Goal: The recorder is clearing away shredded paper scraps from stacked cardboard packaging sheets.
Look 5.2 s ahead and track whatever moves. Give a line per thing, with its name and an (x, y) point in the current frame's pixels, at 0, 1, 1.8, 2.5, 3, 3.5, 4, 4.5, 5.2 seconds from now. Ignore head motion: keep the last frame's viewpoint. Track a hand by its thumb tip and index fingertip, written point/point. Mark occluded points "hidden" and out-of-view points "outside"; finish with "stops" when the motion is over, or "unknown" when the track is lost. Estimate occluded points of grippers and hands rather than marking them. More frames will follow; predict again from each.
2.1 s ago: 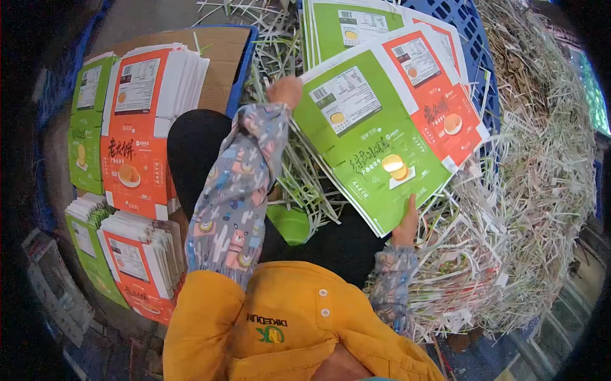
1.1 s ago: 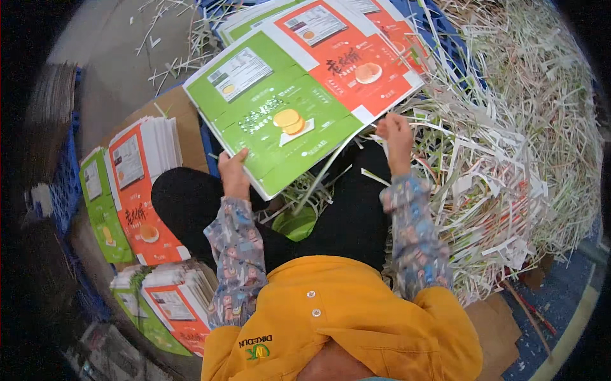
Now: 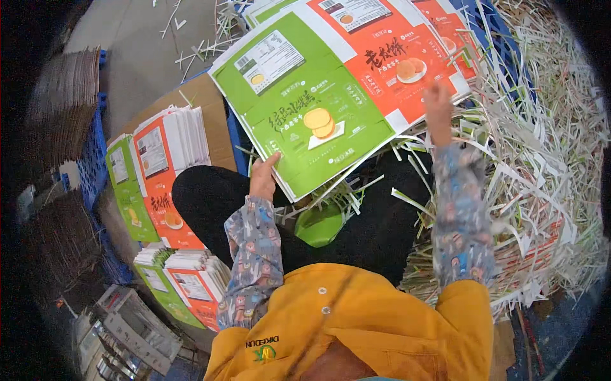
stack of orange cardboard packaging sheets: (387, 46) (381, 53) (387, 48) (397, 61) (385, 49) (385, 49) (385, 49) (383, 48) (394, 56)
left hand: (276, 154)/(274, 152) (288, 146)/(294, 138) (286, 146)/(289, 137) (272, 140)/(278, 132) (279, 139)/(284, 132) (281, 138)/(286, 131) (280, 137)/(285, 130) (282, 138)/(285, 130) (275, 136)/(281, 129)
right hand: (425, 92)/(433, 85) (375, 153)/(369, 143) (378, 160)/(373, 167) (439, 172)/(448, 162) (390, 126)/(396, 127) (385, 135)/(377, 137) (381, 132)/(372, 130) (376, 132)/(367, 133) (442, 163)/(440, 159)

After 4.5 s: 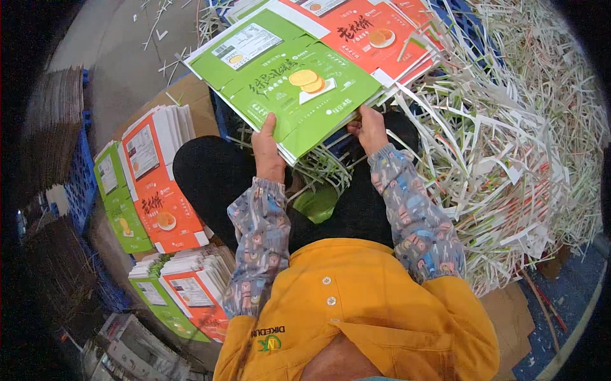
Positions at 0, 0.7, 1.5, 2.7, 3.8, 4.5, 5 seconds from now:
stack of green cardboard packaging sheets: (282, 76) (284, 78) (290, 78) (305, 91) (317, 90) stops
stack of orange cardboard packaging sheets: (357, 27) (368, 30) (363, 29) (382, 38) (388, 38) (391, 44) (383, 35)
left hand: (272, 116)/(274, 110) (265, 114)/(270, 110) (308, 147)/(310, 140) (327, 173)/(325, 169) (304, 164)/(294, 154) (337, 153)/(334, 148) (279, 180)/(273, 181)
right hand: (360, 104)/(352, 107) (427, 125)/(424, 123) (347, 98)/(347, 90) (364, 105)/(367, 98) (384, 106)/(385, 100) stops

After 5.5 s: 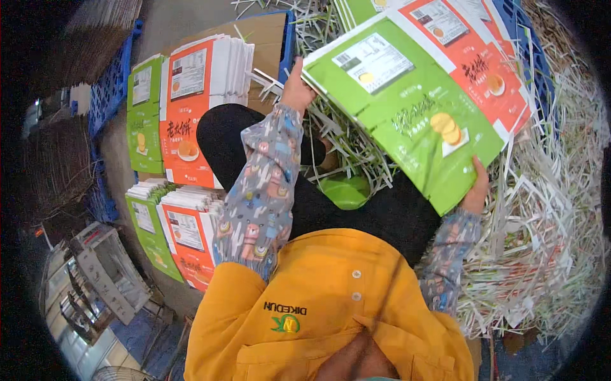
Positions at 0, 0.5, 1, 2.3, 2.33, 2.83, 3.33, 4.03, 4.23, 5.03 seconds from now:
left hand: (301, 60)/(313, 63) (309, 42)/(308, 46) (344, 112)/(339, 113) (306, 68)/(312, 70) (304, 64)/(312, 65) (303, 35)/(303, 42) (316, 43)/(315, 51) (333, 42)/(333, 43) (312, 29)/(316, 36) (309, 40)/(313, 39)
right hand: (474, 158)/(468, 150) (469, 165)/(467, 157) (470, 162)/(465, 155) (469, 161)/(463, 153) (470, 161)/(463, 153) (464, 163)/(460, 157) (464, 160)/(461, 153) (467, 157)/(460, 151) (467, 165)/(460, 159) (470, 159)/(458, 151)

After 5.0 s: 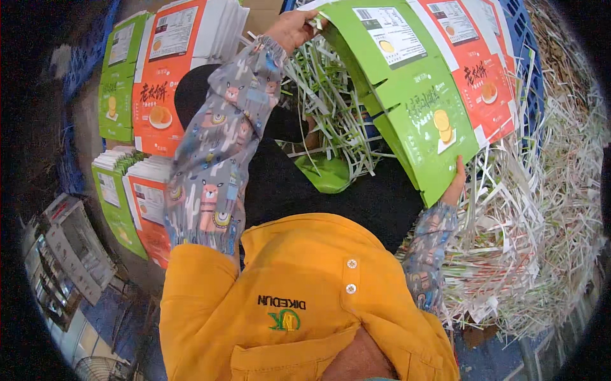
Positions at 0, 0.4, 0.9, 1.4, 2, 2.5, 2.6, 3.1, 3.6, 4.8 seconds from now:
stack of orange cardboard packaging sheets: (475, 69) (477, 72) (476, 77) (480, 82) stops
left hand: (316, 10)/(320, 10) (319, 49)/(311, 46) (373, 94)/(381, 88) (362, 105)/(371, 88) (390, 96)/(388, 87) (367, 101)/(389, 88) (369, 103)/(391, 88) (378, 96)/(385, 87) (375, 101)/(390, 85) (327, 33)/(317, 28)

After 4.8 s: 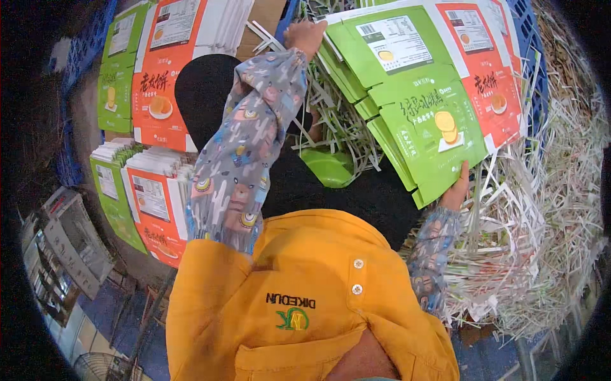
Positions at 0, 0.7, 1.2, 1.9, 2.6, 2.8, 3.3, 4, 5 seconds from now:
stack of green cardboard packaging sheets: (420, 103) (421, 98) (403, 123) (408, 122) (404, 124) (402, 128) (406, 129) (408, 118) (347, 77)
stack of orange cardboard packaging sheets: (485, 81) (484, 78) (467, 65) (468, 70) (464, 62) (461, 63) (463, 63) (480, 90) (447, 57)
left hand: (326, 28)/(316, 23) outside outside (311, 46)/(309, 43) (294, 64)/(289, 57) (293, 72)/(288, 70) (272, 32)/(269, 25) (384, 152)/(395, 139) (316, 103)/(317, 93)
right hand: (465, 163)/(455, 153) (456, 162)/(453, 154) (457, 168)/(445, 159) (457, 167)/(445, 158) (456, 168)/(445, 160) (457, 169)/(446, 161) (462, 168)/(449, 157) (453, 175)/(443, 159) (473, 128)/(475, 129)

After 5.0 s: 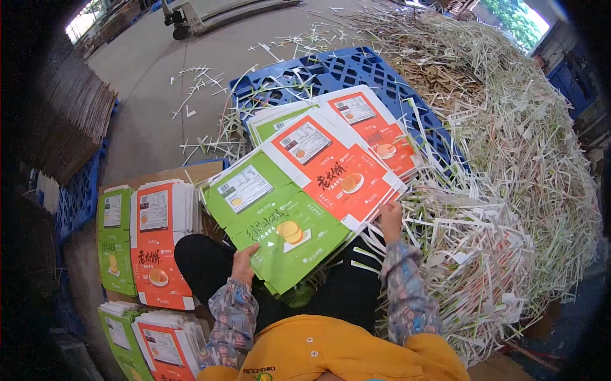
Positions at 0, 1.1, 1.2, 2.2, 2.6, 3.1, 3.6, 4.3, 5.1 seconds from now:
stack of green cardboard packaging sheets: (269, 221) (271, 207) (269, 206) (189, 235) (185, 171) (331, 185) (321, 188) (321, 197) (122, 190)
stack of orange cardboard packaging sheets: (329, 170) (330, 158) (335, 154) (387, 171) (367, 170) (364, 159) stops
left hand: (256, 246)/(256, 240) (257, 237)/(254, 225) (252, 235)/(250, 223) (145, 246)/(148, 231) (149, 212)/(152, 194) (292, 181)/(292, 177) (258, 196)/(236, 172) (276, 202)/(275, 195) (141, 249)/(138, 242)
right hand: (382, 204)/(387, 204) (365, 209)/(373, 200) (374, 205)/(382, 196) (414, 211)/(416, 208) (396, 209)/(407, 201) (375, 180)/(387, 154) (361, 181)/(364, 164) (348, 181)/(353, 173) unknown

